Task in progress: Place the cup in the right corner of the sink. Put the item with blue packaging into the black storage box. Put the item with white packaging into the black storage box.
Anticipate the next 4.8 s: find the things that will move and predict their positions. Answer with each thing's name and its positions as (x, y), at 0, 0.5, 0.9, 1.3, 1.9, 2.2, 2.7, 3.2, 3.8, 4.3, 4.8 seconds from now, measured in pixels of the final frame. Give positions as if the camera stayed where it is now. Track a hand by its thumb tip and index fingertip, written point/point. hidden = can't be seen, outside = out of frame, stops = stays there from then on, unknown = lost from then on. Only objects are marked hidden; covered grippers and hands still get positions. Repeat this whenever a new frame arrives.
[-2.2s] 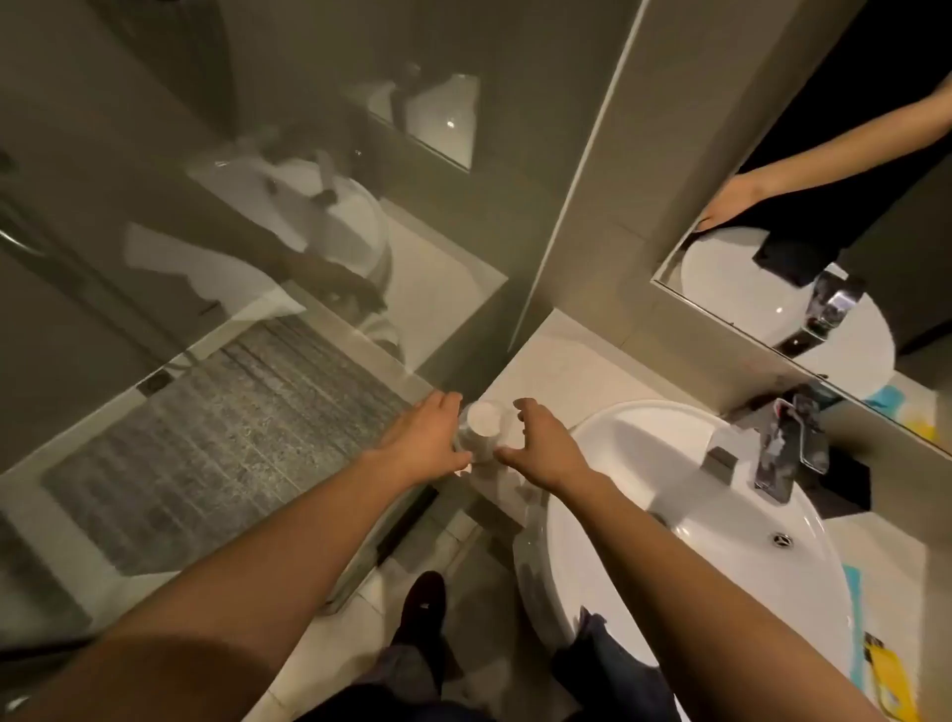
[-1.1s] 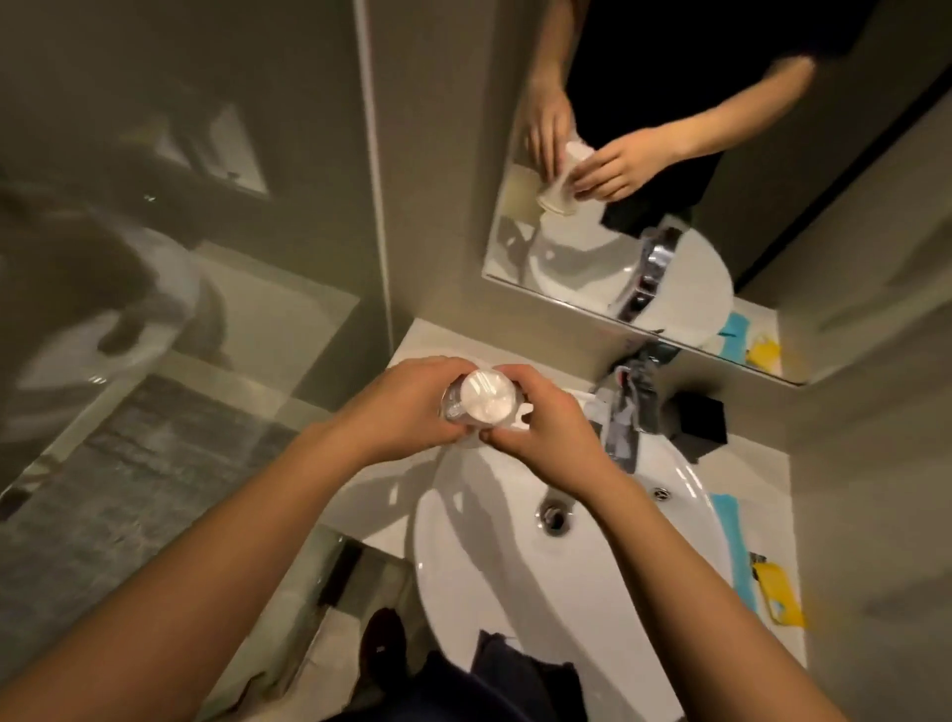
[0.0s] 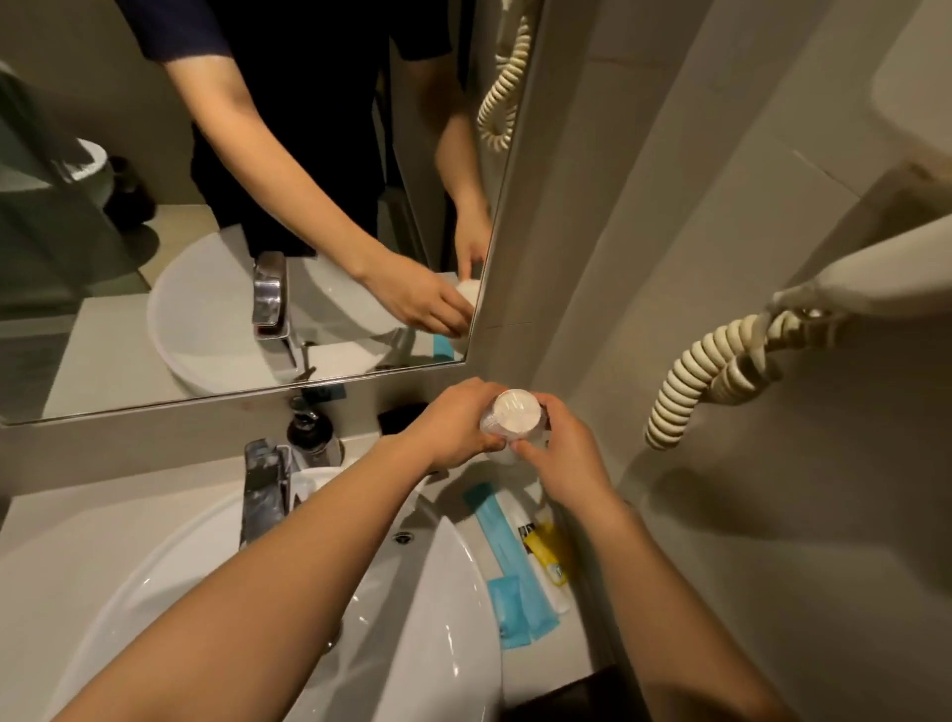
long blue packet: (506, 551) (506, 551) (506, 551) (506, 551) (491, 533) (499, 529) (410, 386) (386, 406) stops
long white packet with black label: (527, 533) (527, 533) (527, 533) (527, 533) (527, 533) (527, 533) (527, 533) (527, 533) (527, 533) (511, 507) (507, 490)
left hand: (507, 445)/(509, 396) (504, 442)/(501, 420) (506, 438)/(500, 423) (500, 441)/(485, 410) (382, 486)/(336, 475) (387, 493)/(328, 472) stops
right hand: (510, 441)/(520, 398) (507, 448)/(517, 413) (503, 445)/(518, 417) (512, 459)/(540, 430) (484, 520)/(497, 513) (495, 493)/(504, 501) (421, 371)/(424, 366) (390, 399)/(391, 398) (487, 451)/(494, 443) (513, 522)/(525, 509) (519, 465)/(520, 481)

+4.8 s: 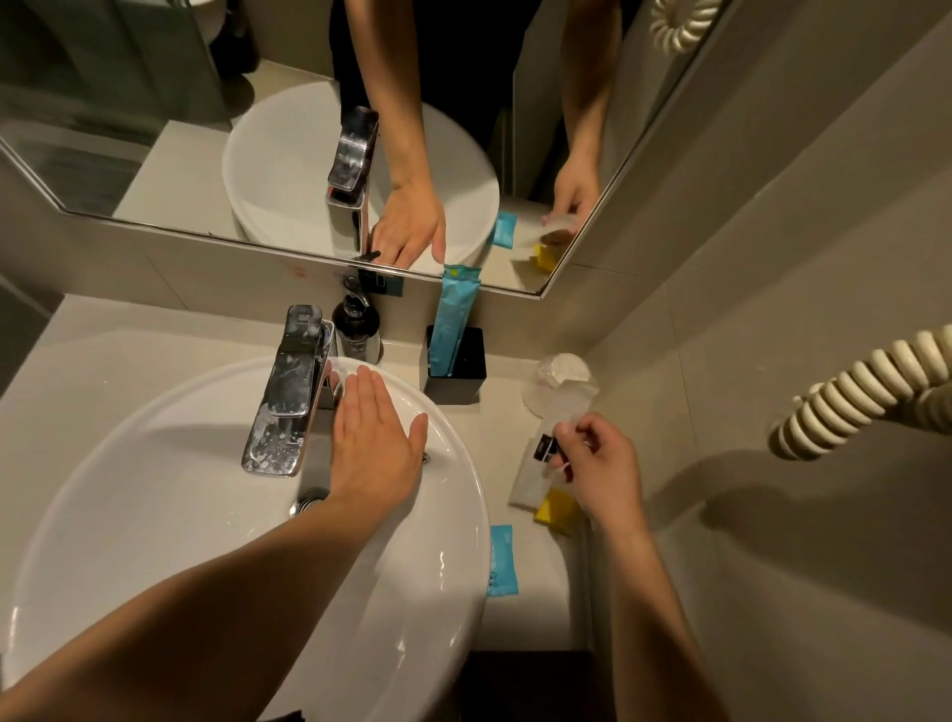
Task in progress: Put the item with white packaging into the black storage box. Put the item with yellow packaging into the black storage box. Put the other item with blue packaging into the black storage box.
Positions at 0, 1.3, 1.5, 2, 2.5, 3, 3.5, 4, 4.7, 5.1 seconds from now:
long white packet with black label: (547, 445) (476, 330) stops
small yellow packet: (556, 509) (556, 509) (556, 509) (556, 509) (532, 507) (512, 382) (450, 350) (441, 359) hidden hidden
right hand: (564, 424)/(559, 441) (487, 317)/(477, 326) (488, 321)/(478, 327) (545, 427)/(543, 435) (536, 502)/(538, 485) (534, 367)/(531, 373) (477, 340)/(470, 349) (465, 357)/(460, 355) (520, 432)/(512, 427) (494, 537)/(512, 527)

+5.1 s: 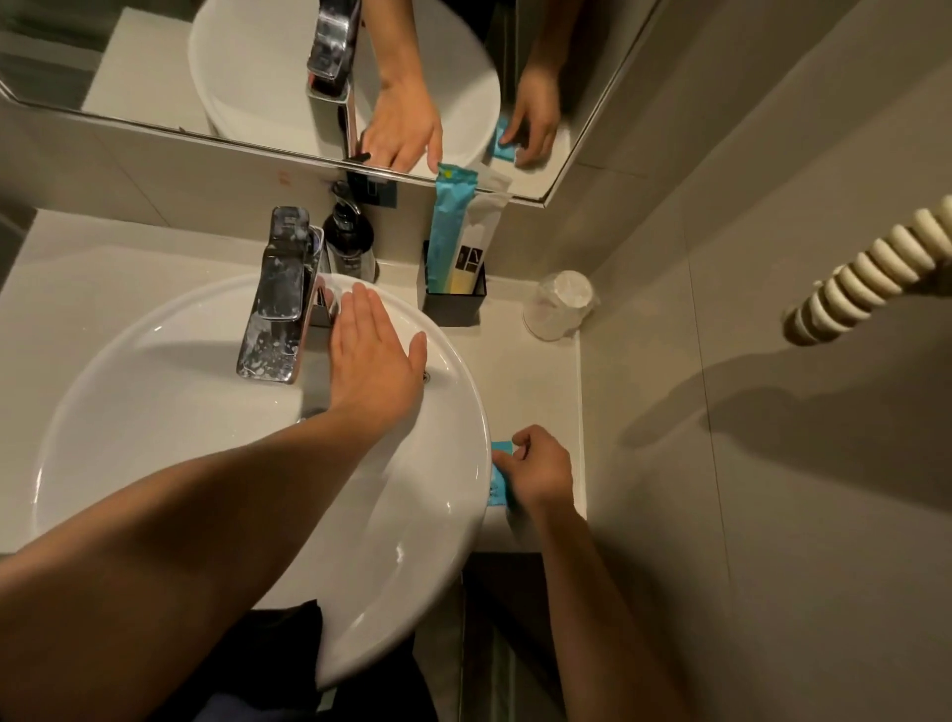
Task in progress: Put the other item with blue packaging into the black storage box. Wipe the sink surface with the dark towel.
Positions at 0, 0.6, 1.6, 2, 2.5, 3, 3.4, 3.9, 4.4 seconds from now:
small blue packet: (500, 473) (521, 333) (450, 280) stops
dark towel: (272, 645) (272, 645) (272, 645) (272, 645) (272, 645) (272, 645) (287, 624) (286, 613) (218, 556)
left hand: (417, 334)/(365, 292) (417, 333)/(363, 290) (415, 329)/(363, 286) (416, 329)/(363, 285) (419, 337)/(363, 291) (216, 501)/(207, 474) (214, 648)/(180, 596) (221, 653)/(207, 618) (57, 606)/(84, 549)
right hand: (495, 451)/(513, 443) (554, 323)/(548, 329) (476, 270)/(473, 268) (474, 278)/(468, 275) (464, 290)/(462, 287) (321, 505)/(331, 506) (274, 644)/(322, 651) (258, 644)/(291, 645) (183, 576)/(193, 586)

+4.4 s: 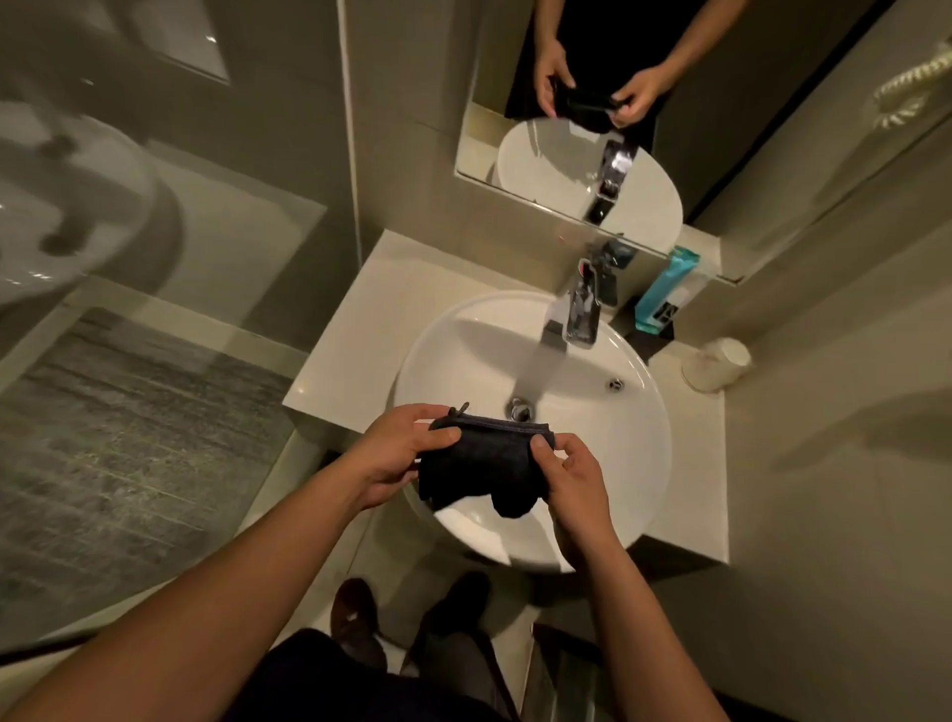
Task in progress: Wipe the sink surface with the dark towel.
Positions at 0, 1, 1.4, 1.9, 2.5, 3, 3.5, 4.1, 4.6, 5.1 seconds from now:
dark towel: (483, 463) (410, 259) (412, 271) (405, 274) (391, 281) (361, 329) (323, 391) (299, 394) (387, 243) (449, 282)
left hand: (457, 436)/(456, 415) (396, 197)/(384, 189) (402, 240)/(395, 235) (428, 294)/(430, 256) (401, 286)/(408, 273) (373, 335)/(377, 324) (337, 401)/(341, 389) (287, 350)/(307, 367) (392, 192)/(390, 220) (461, 287)/(466, 280)
right hand: (534, 437)/(529, 449) (450, 218)/(451, 237) (455, 243)/(457, 253) (481, 299)/(506, 279) (477, 305)/(508, 284) (475, 310)/(514, 295) stops

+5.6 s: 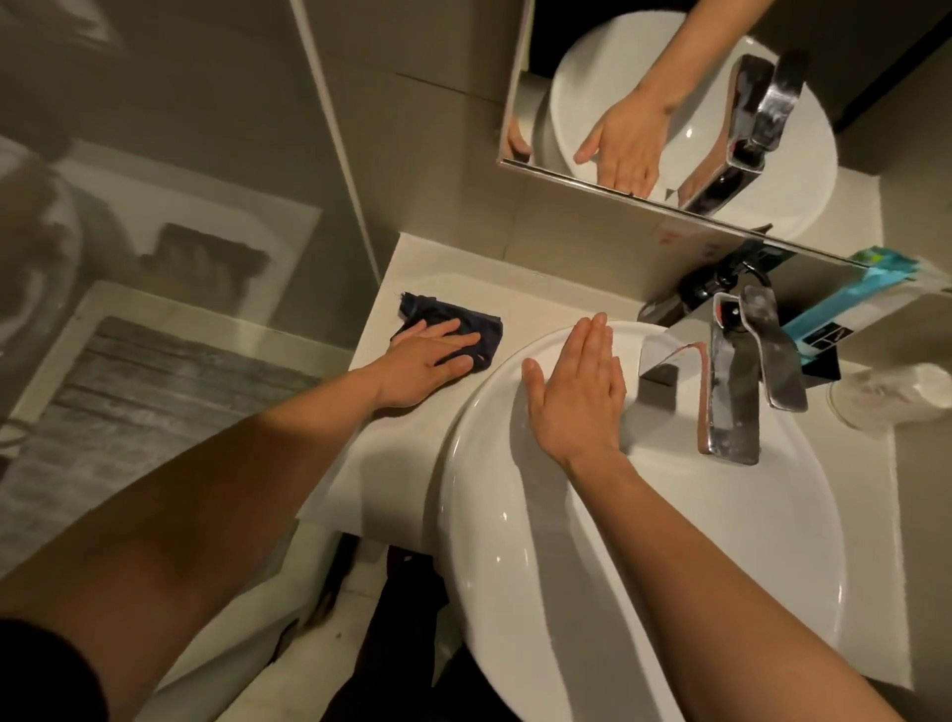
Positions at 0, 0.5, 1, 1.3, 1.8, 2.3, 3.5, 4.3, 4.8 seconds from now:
dark towel: (452, 330) (407, 426) (392, 533) (404, 604) (390, 376) (553, 288) (427, 385) (385, 532) outside
left hand: (467, 357)/(475, 337) (432, 457)/(436, 423) (429, 562)/(423, 514) (404, 587)/(428, 596) (386, 325)/(395, 366) (580, 324)/(587, 318) (451, 412)/(464, 397) (430, 566)/(432, 530) (385, 696)/(434, 656)
right hand: (536, 360)/(590, 324) (535, 365)/(589, 327) (534, 364)/(592, 325) (535, 364)/(591, 325) (539, 361)/(594, 325) (539, 358)/(594, 321) (535, 362)/(589, 325) (481, 477)/(517, 414) (507, 679)/(489, 603)

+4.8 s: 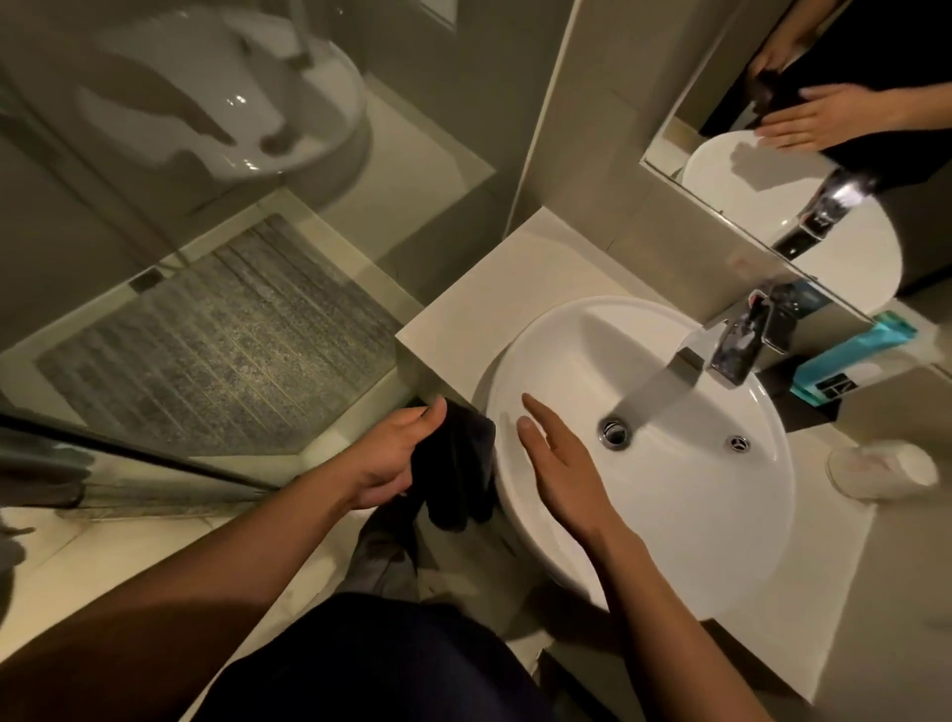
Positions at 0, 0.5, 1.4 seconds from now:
dark towel: (454, 462) (574, 524) (574, 571)
left hand: (444, 401)/(470, 419) (557, 424)/(599, 474) (528, 536)/(560, 494)
right hand: (524, 418)/(522, 395) (626, 528)/(599, 511) (620, 580)/(621, 582)

